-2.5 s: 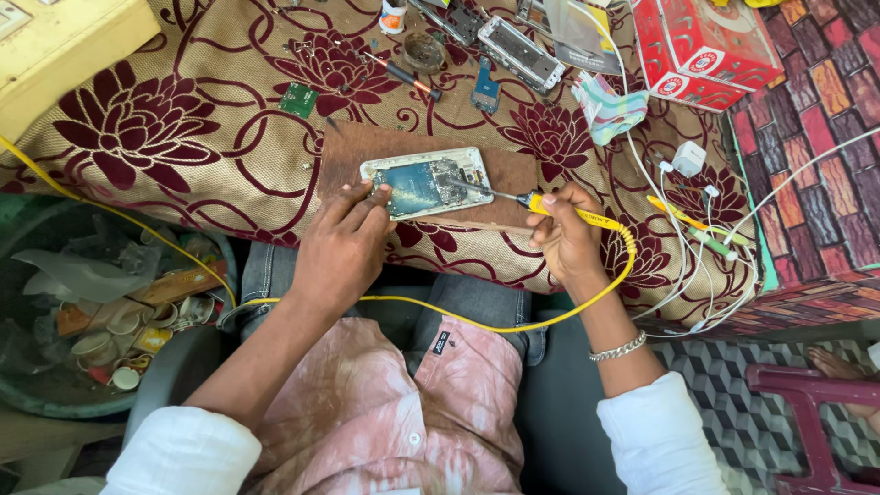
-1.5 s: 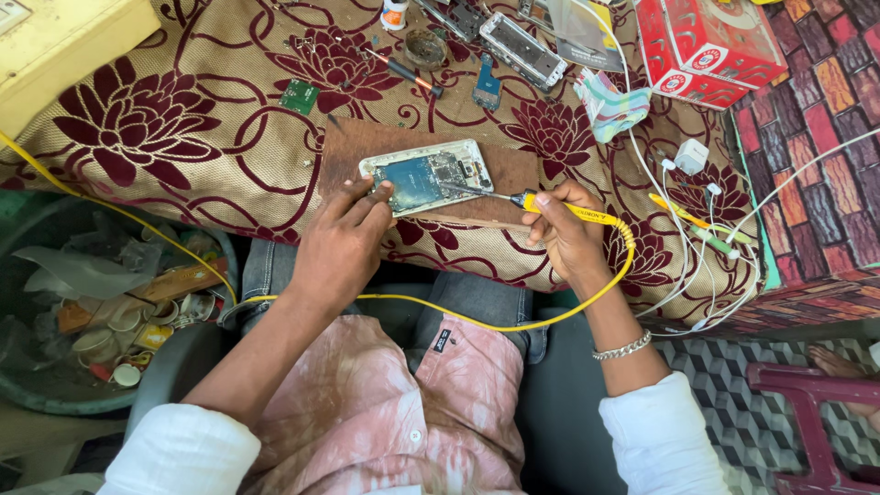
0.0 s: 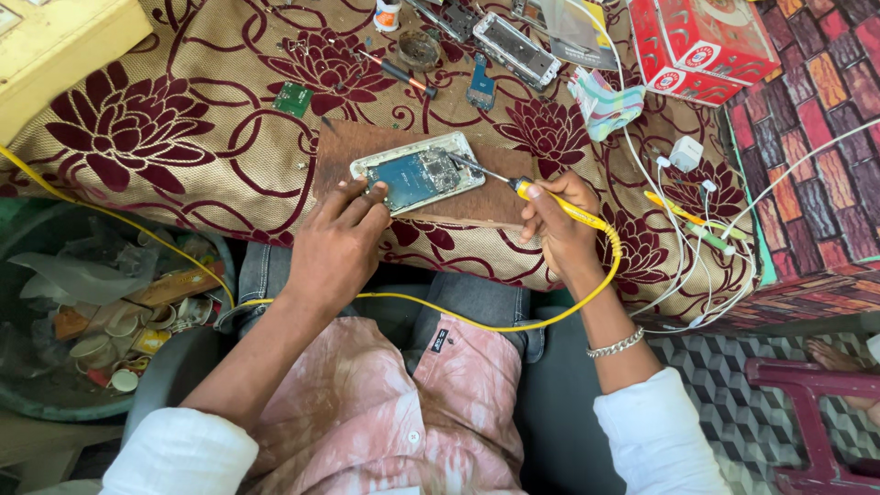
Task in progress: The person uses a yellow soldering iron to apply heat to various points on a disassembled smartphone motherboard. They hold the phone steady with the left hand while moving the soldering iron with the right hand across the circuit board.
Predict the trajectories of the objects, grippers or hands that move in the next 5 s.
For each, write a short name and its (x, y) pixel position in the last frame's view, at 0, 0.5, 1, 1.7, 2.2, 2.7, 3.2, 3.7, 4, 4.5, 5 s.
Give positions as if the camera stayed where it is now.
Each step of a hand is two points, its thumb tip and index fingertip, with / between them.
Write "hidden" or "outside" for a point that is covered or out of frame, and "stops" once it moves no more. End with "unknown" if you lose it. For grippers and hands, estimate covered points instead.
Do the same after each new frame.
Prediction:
yellow soldering iron: (528, 190) (532, 196) (535, 186) (553, 173) (553, 176) (551, 177) (573, 188) (563, 192) (558, 192) (550, 185) (543, 186)
opened white smartphone with exposed blue circuit board: (418, 175) (419, 176) (422, 178) (424, 176) (424, 176) (424, 176) (424, 176) (431, 189) stops
left hand: (374, 229)/(380, 213) (377, 226)/(377, 216) (370, 227)/(375, 220) (353, 235)/(372, 209) (370, 225)/(383, 198) (375, 237)/(385, 200) (372, 238)/(384, 201) (375, 234)/(387, 204) (384, 233)/(387, 204) (379, 231)/(392, 206) (370, 232)/(392, 205)
right hand: (535, 190)/(539, 193) (542, 193)/(541, 193) (544, 193)/(540, 178) (576, 181)/(556, 155) (606, 185)/(557, 158) (593, 190)/(555, 160) (626, 195)/(575, 176) (615, 190)/(559, 181) (612, 187)/(554, 183) (605, 182)/(547, 175) (572, 177)/(546, 181)

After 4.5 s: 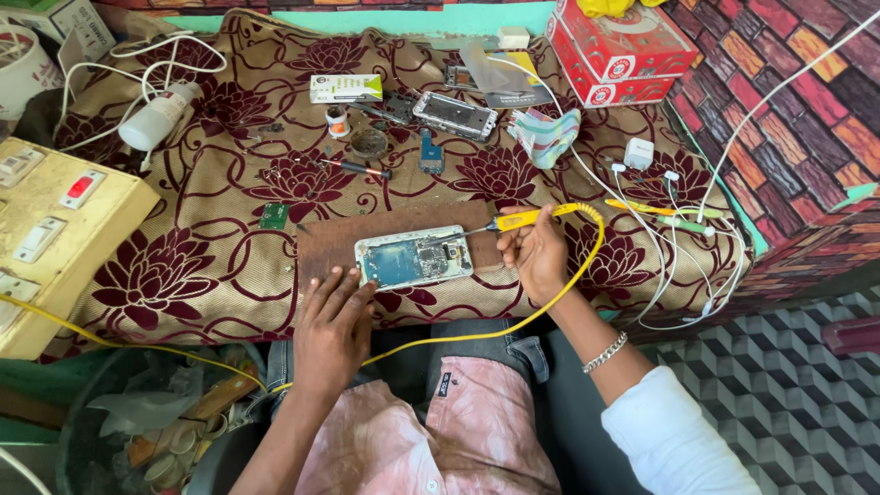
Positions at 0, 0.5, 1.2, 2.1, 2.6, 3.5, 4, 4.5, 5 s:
right hand: (555, 204)/(506, 213) (526, 209)/(507, 218) (524, 211)/(503, 220) (524, 205)/(500, 217) (520, 209)/(501, 217) (526, 213)/(509, 212) (519, 214)/(503, 218) (514, 209)/(497, 219) (511, 209)/(496, 223)

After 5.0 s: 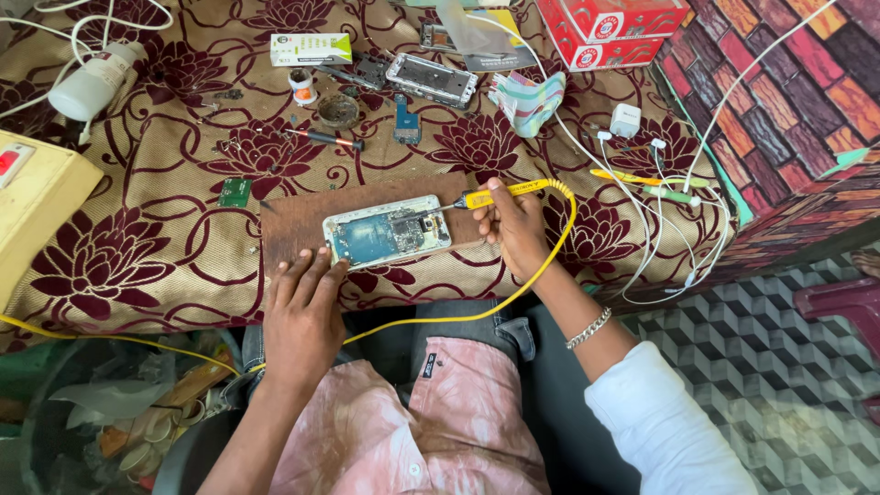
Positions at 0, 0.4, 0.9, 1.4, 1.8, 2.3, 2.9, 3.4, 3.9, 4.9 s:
left hand: (327, 293)/(339, 259) (330, 293)/(342, 259) (342, 294)/(340, 262) (343, 295)/(341, 266) (346, 293)/(339, 266) (343, 293)/(340, 264) (348, 293)/(340, 264) (355, 293)/(341, 263) (335, 295)/(341, 262) (341, 290)/(338, 261)
right hand: (495, 182)/(480, 197) (495, 180)/(482, 198) (499, 180)/(484, 196) (512, 183)/(492, 196) (516, 179)/(493, 193) (517, 179)/(493, 194) (516, 180)/(494, 195) (518, 179)/(494, 196) (514, 182)/(493, 197) (521, 179)/(493, 194)

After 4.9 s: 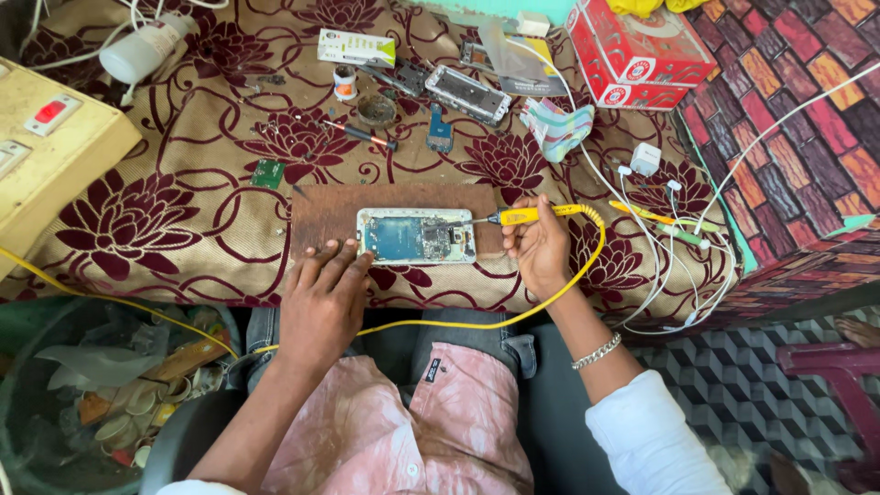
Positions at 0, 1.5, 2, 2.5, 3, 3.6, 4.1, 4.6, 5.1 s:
left hand: (365, 280)/(366, 252) (368, 281)/(362, 253) (380, 283)/(373, 246) (389, 280)/(377, 245) (401, 270)/(379, 250) (394, 265)/(382, 245) (375, 276)/(386, 250) (390, 278)/(386, 247) (397, 263)/(383, 246)

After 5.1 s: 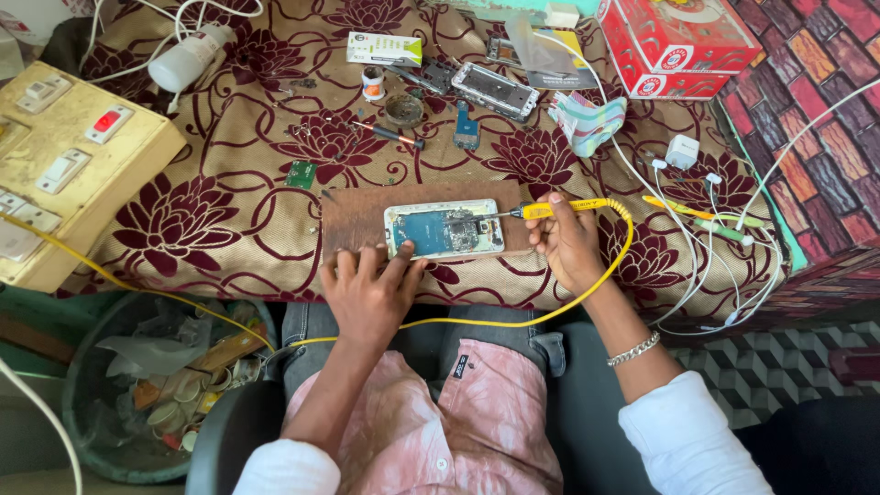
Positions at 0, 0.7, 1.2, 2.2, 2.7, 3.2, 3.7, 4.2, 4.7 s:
yellow soldering iron: (535, 210) (537, 215) (536, 209) (533, 216) (530, 236) (479, 306) (468, 317) (470, 320) (473, 323)
left hand: (422, 259)/(408, 243) (422, 258)/(406, 241) (421, 260)/(405, 243) (421, 259)/(405, 242) (420, 257)/(405, 240) (407, 265)/(401, 242) (408, 272)/(401, 249) (403, 267)/(403, 246) (387, 272)/(405, 248)
right hand: (557, 195)/(542, 204) (558, 198)/(543, 207) (563, 192)/(542, 205) (556, 203)/(543, 212) (555, 230)/(542, 234) (474, 329)/(484, 307) (471, 346)/(462, 325) (477, 349)/(463, 327) (468, 351)/(465, 334)

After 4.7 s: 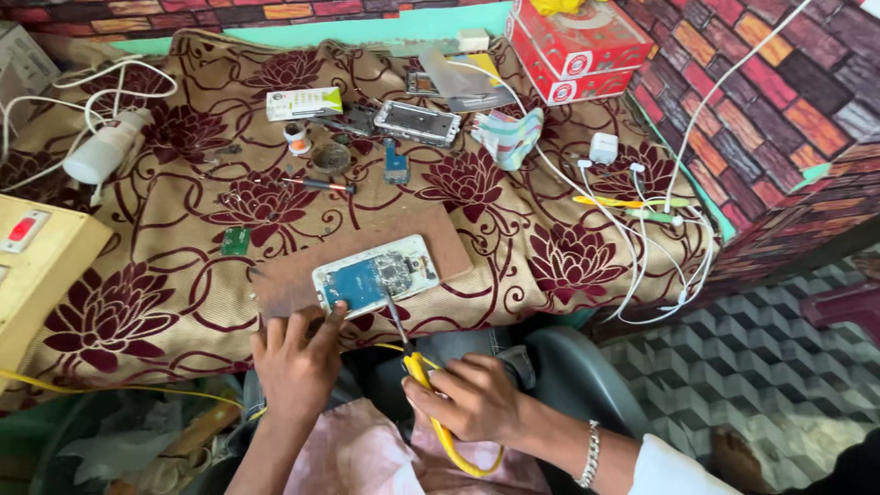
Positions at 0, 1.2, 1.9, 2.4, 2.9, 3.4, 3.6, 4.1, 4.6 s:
yellow soldering iron: (417, 368) (424, 367) (426, 363) (425, 353) (440, 328) (440, 331) (449, 328) (493, 291) (487, 297)
left hand: (330, 331)/(343, 303) (331, 334)/(337, 305) (326, 344)/(340, 307) (328, 348)/(338, 309) (328, 349)/(337, 308) (327, 344)/(337, 309) stops
right hand: (416, 399)/(409, 382) (429, 391)/(416, 372) (434, 387)/(419, 370) (433, 372)/(420, 361) (448, 344)/(440, 334) (451, 345)/(444, 319) (460, 341)/(450, 319) (521, 280)/(499, 282) (512, 284)/(494, 288)

